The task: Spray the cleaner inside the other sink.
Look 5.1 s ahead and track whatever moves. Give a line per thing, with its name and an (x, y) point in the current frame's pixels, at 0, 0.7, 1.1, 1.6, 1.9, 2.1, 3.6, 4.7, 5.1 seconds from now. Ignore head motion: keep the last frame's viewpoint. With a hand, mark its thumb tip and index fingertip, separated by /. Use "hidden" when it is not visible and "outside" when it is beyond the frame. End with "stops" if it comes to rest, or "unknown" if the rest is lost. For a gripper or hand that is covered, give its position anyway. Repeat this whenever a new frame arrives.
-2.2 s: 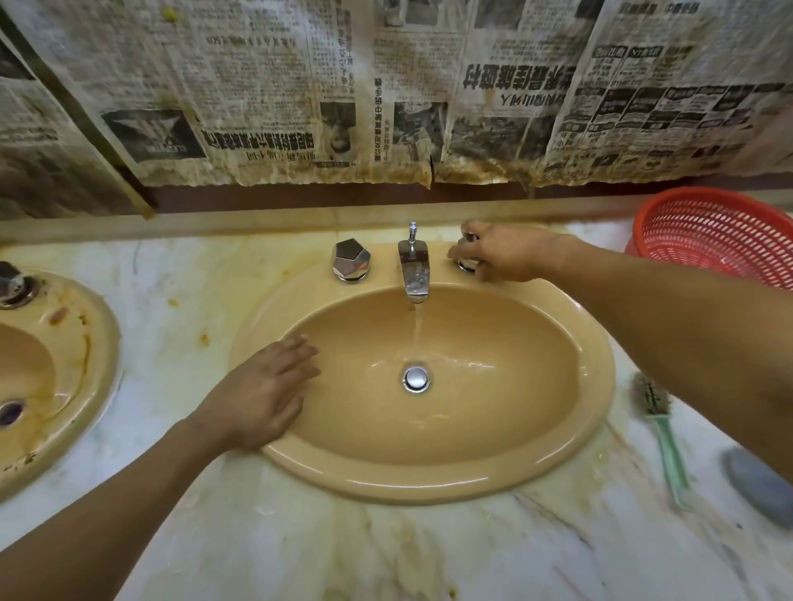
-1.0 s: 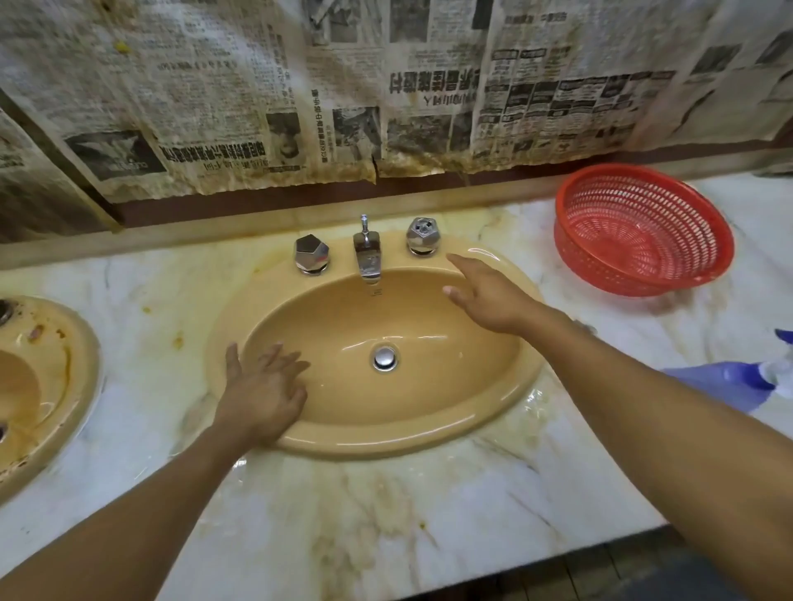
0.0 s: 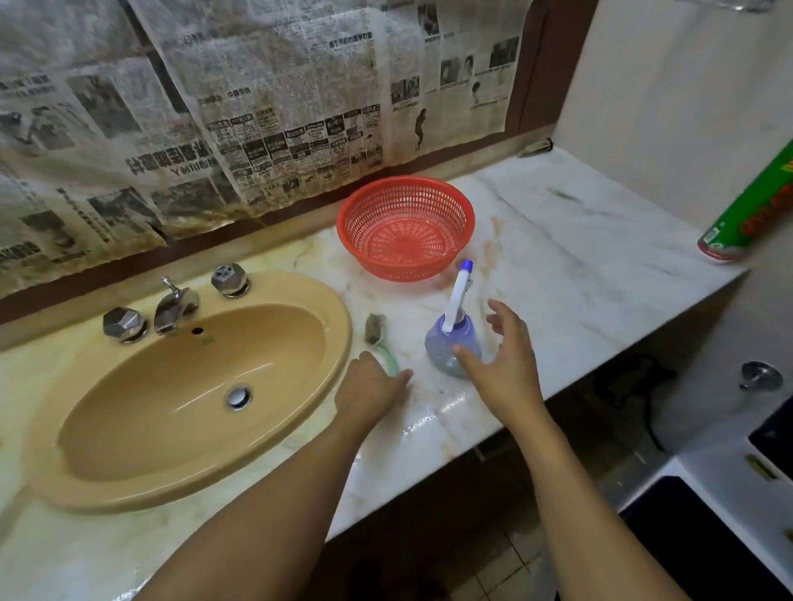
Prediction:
green-handled scrub brush: (384, 349) (272, 394) outside outside outside outside stops
translucent purple spray bottle: (454, 335) (370, 371) (66, 530) outside outside outside outside outside outside
left hand: (410, 369)/(375, 364) (270, 434)/(277, 436) outside outside outside outside outside outside outside
right hand: (455, 347)/(488, 305) (359, 373)/(362, 357) outside/(5, 534) outside outside outside outside outside outside

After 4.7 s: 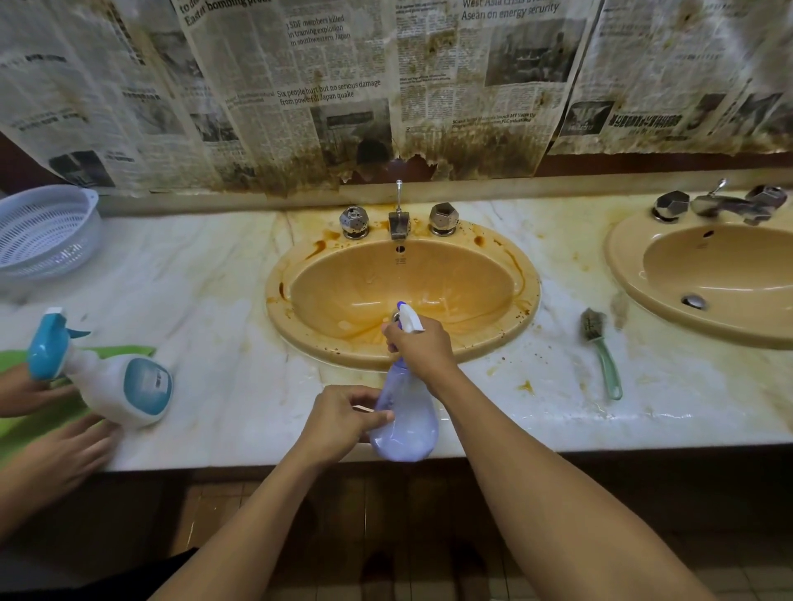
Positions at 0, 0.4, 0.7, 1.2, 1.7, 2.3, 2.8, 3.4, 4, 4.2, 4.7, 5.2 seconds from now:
translucent purple spray bottle: (405, 404) (414, 407) (422, 410) (411, 406) (415, 398) (422, 402) (391, 382) (403, 377) (387, 399) (383, 396) (407, 403) (451, 393)
left hand: (391, 409)/(395, 400) (399, 419)/(398, 411) (410, 425)/(407, 415) (398, 423)/(395, 413) (401, 408)/(401, 394) (443, 424)/(424, 400) (413, 406)/(395, 377) (393, 413)/(389, 372) (371, 409)/(374, 393) (367, 408)/(369, 395) (398, 420)/(388, 413) (391, 390)/(384, 376)
right hand: (387, 326)/(393, 335) (379, 335)/(387, 342) (384, 339)/(393, 344) (371, 335)/(384, 347) (394, 321)/(399, 334) (397, 327)/(397, 334) (370, 309)/(377, 323) (392, 296)/(397, 314) (376, 327)/(380, 323) (359, 322)/(364, 321) (360, 346)/(365, 352) (395, 342)/(401, 345)

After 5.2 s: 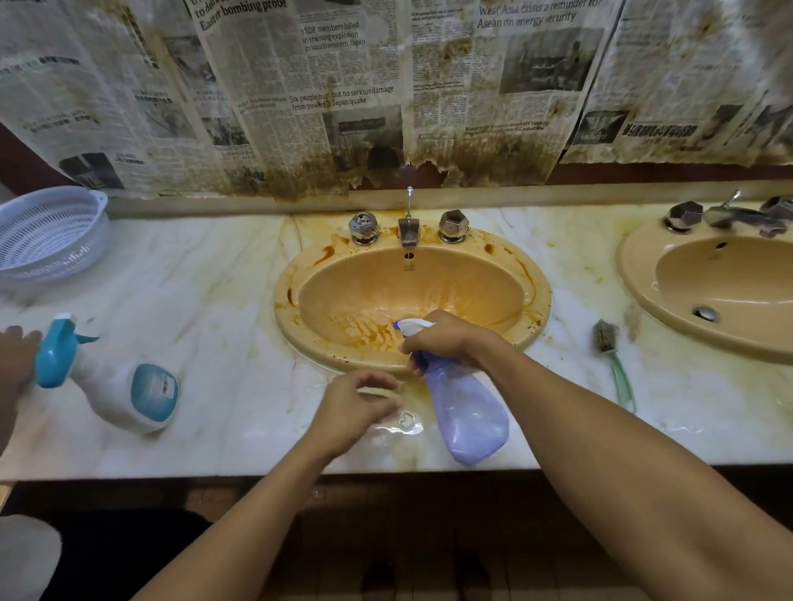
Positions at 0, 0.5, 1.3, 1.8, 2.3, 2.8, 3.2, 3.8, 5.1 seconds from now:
translucent purple spray bottle: (462, 405) (506, 362) (502, 331) (506, 335) (557, 330) (547, 349) (544, 337) (538, 339) (551, 416)
left hand: (402, 402)/(395, 387) (279, 338)/(255, 326) stops
right hand: (406, 352)/(412, 355) (420, 327)/(434, 329) (423, 316)/(439, 321) (427, 317)/(444, 323) (483, 296)/(490, 294) (473, 310)/(483, 307) (456, 329)/(479, 333) (457, 322)/(474, 327) (517, 335)/(519, 341)

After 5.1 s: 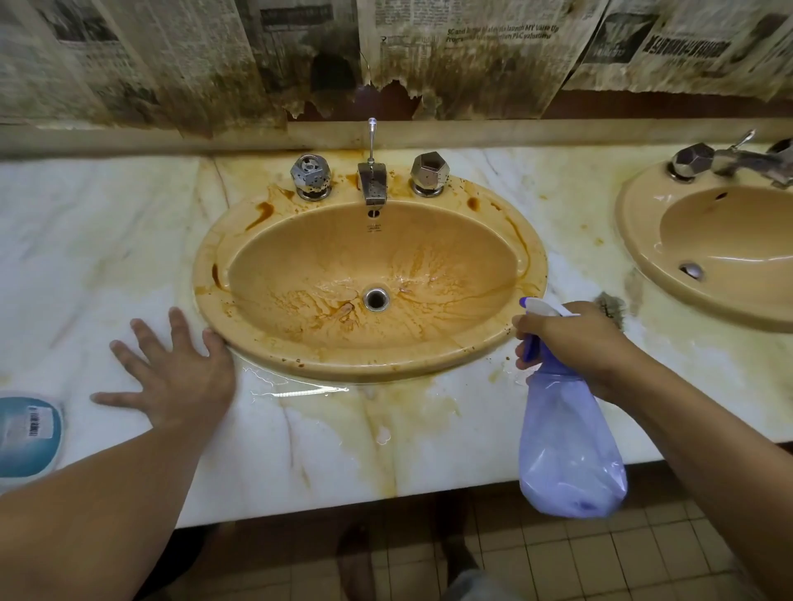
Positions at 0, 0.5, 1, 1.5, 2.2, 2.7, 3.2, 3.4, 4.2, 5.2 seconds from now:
translucent purple spray bottle: (565, 431) (588, 405) (523, 362) (466, 372) (517, 403) (520, 433) (539, 422) (563, 362) (615, 326) (552, 268)
left hand: (207, 335)/(173, 318) (206, 336)/(172, 318) (207, 334)/(173, 318) (206, 336)/(174, 319) (207, 336)/(174, 318) (206, 335)/(175, 317) (293, 328)/(275, 300) (500, 349)/(482, 313) (637, 345)/(624, 333) (568, 279)/(561, 269)
right hand: (521, 328)/(523, 333) (500, 313)/(506, 321) (491, 270)/(498, 267) (442, 270)/(443, 281) (463, 301)/(466, 300) (459, 326)/(469, 335) (541, 312)/(534, 319) (559, 263)/(558, 267) (571, 241)/(568, 249) (513, 192)/(511, 197)

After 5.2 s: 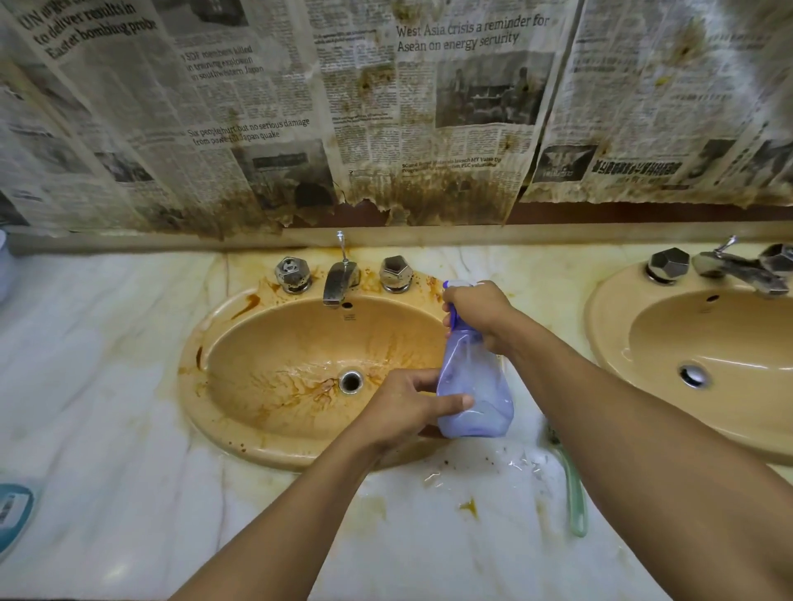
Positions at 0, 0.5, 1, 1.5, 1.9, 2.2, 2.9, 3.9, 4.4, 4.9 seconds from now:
translucent purple spray bottle: (472, 378) (462, 361) (450, 353) (423, 343) (417, 356) (409, 364) (385, 376) (363, 373) (343, 379) (345, 392)
left hand: (471, 396)/(473, 383) (451, 369)/(458, 362) (440, 361)/(445, 354) (409, 354)/(417, 344) (401, 372)/(411, 361) (391, 377)/(402, 365) (363, 390)/(375, 378) (342, 385)/(355, 374) (285, 391)/(296, 363) (168, 358)/(162, 342)
right hand: (449, 301)/(445, 306) (449, 291)/(445, 295) (438, 287)/(435, 292) (411, 278)/(407, 284) (404, 289)/(398, 295) (403, 287)/(398, 293) (380, 297)/(377, 302) (361, 298)/(355, 305) (329, 305)/(315, 308) (326, 315)/(320, 315)

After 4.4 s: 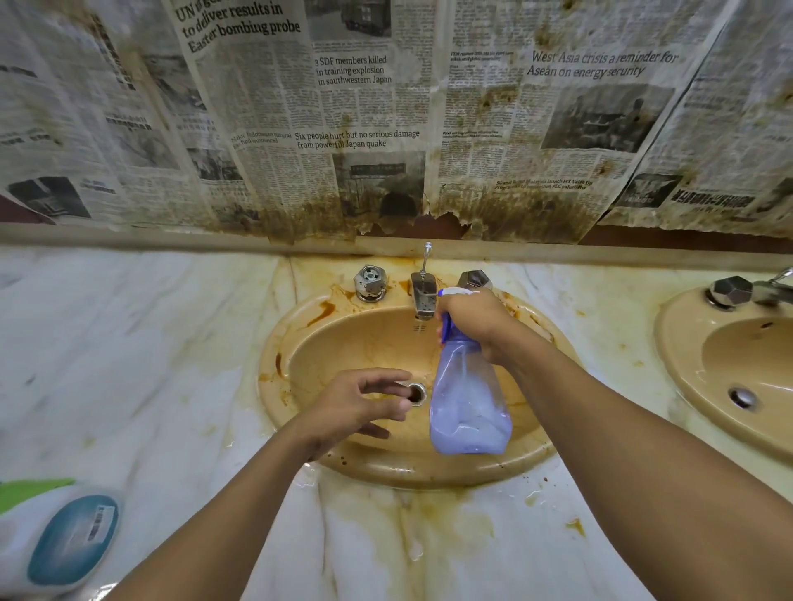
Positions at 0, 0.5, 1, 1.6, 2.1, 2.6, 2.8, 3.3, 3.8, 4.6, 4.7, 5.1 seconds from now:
translucent purple spray bottle: (467, 393) (472, 407) (444, 409) (444, 359) (458, 319) (474, 323) (485, 319) (489, 315) (479, 312) (438, 343) (425, 370) (405, 392)
left hand: (408, 404)/(411, 375) (255, 364)/(244, 347) (243, 393)/(231, 369) stops
right hand: (447, 317)/(438, 320) (447, 327)/(442, 328) (430, 317)/(426, 323) (424, 286)/(419, 289) (406, 274)/(408, 274) (418, 273)/(425, 275) (416, 276)/(430, 265) (421, 277)/(432, 271) (412, 275)/(422, 268) (382, 285)/(384, 295) (381, 302)/(387, 308) (385, 315)/(387, 322)

